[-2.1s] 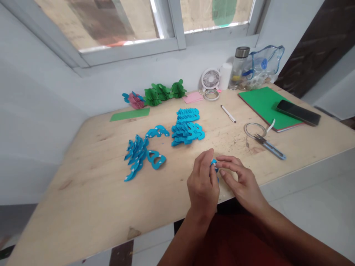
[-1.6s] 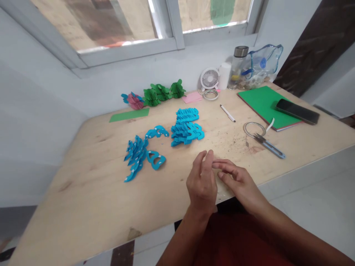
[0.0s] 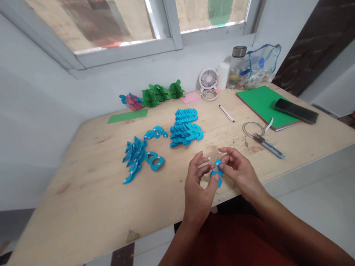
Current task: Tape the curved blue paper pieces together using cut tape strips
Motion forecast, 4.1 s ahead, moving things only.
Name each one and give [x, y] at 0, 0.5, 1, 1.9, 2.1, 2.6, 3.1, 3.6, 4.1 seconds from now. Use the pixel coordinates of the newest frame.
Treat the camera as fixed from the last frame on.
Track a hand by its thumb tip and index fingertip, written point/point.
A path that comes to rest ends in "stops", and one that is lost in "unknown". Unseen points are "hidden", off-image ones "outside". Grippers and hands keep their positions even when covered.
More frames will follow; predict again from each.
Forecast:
curved blue paper cutout: [217, 172] [214, 174] [212, 172] [211, 167] [211, 168] [209, 169] [205, 172] [206, 174] [210, 172]
left hand: [216, 175]/[204, 155] [213, 174]/[204, 155] [211, 171]/[202, 155] [207, 170]/[203, 153] [209, 169]/[202, 152] [208, 169]/[200, 153] [206, 170]/[195, 154] [207, 171]/[196, 155] [210, 170]/[200, 155]
right hand: [218, 164]/[219, 152] [218, 164]/[216, 155] [220, 162]/[217, 155] [227, 164]/[225, 154] [226, 164]/[225, 154] [224, 164]/[223, 152] [220, 164]/[220, 153] [222, 164]/[220, 151] [236, 157]/[234, 149]

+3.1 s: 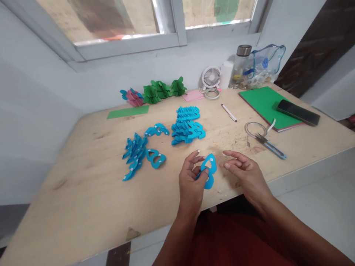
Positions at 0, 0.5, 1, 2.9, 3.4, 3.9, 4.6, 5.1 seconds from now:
curved blue paper cutout: [209, 171] [209, 172] [213, 171] hidden hidden [205, 163] [196, 159] [196, 159]
right hand: [224, 163]/[224, 153] [226, 163]/[223, 150] [239, 157]/[237, 148] [198, 88]/[199, 86] unknown

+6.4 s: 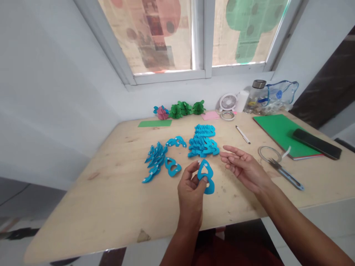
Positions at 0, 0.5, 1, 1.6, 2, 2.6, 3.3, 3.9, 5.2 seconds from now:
curved blue paper cutout: [206, 177] [205, 175] [210, 176] [205, 177] [210, 176] [211, 175] [210, 169] [209, 169] [207, 170]

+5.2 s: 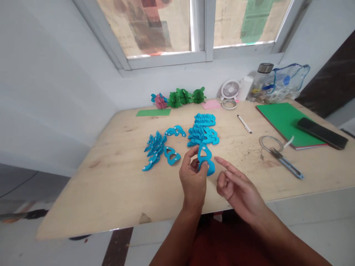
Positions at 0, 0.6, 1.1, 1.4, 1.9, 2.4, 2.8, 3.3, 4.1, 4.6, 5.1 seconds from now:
curved blue paper cutout: [206, 160] [210, 160] [213, 161] [212, 162] [199, 157] [202, 157] [205, 156] [205, 155] [207, 157] [210, 160] [212, 158]
left hand: [208, 162]/[199, 148] [214, 163]/[198, 147] [222, 163]/[218, 157] [218, 163]/[220, 162] [210, 159]/[207, 157] [217, 162]/[210, 157] [219, 163]/[211, 157] [217, 163]/[210, 156] [218, 162]/[213, 158] [215, 163]/[215, 155] [215, 163]/[214, 155]
right hand: [225, 171]/[217, 159] [219, 165]/[226, 147] [222, 168]/[230, 148] [223, 167]/[230, 148] [226, 172]/[219, 160] [225, 172]/[219, 161] [224, 173]/[219, 162] [223, 173]/[221, 157] [226, 164]/[229, 152] [222, 164]/[224, 147] [221, 163]/[223, 146]

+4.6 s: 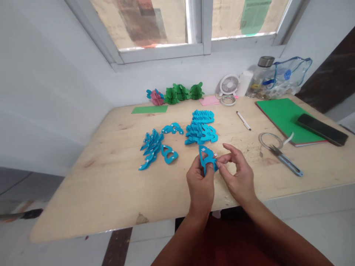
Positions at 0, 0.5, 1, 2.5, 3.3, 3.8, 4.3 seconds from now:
curved blue paper cutout: [207, 159] [210, 157] [212, 159] [209, 158] [212, 166] [207, 164] [205, 161]
left hand: [213, 162]/[213, 154] [213, 163]/[212, 154] [214, 163]/[211, 151] [211, 165]/[201, 146] [217, 166]/[208, 152] [212, 164]/[205, 152] [209, 162]/[201, 149]
right hand: [220, 163]/[223, 146] [219, 162]/[221, 145] [219, 162]/[219, 147] [218, 168]/[221, 147] [230, 162]/[228, 152] [244, 161]/[243, 172] [288, 218]/[282, 198]

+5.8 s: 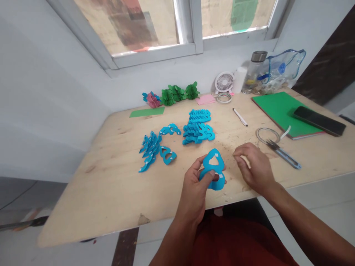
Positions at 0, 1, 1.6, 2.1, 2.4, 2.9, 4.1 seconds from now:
curved blue paper cutout: [214, 170] [224, 169] [219, 170] [210, 176] [216, 180] [202, 172] [166, 153]
left hand: [217, 170]/[213, 156] [227, 168]/[219, 155] [220, 170]/[213, 157] [164, 157]/[158, 148] [205, 173]/[199, 155] [196, 168]/[188, 150] [208, 137]/[211, 126]
right hand: [237, 157]/[233, 160] [227, 163]/[225, 166] [226, 166]/[224, 167] [220, 168]/[219, 170] [221, 162]/[220, 165] [231, 157]/[230, 159] [245, 155]/[241, 159]

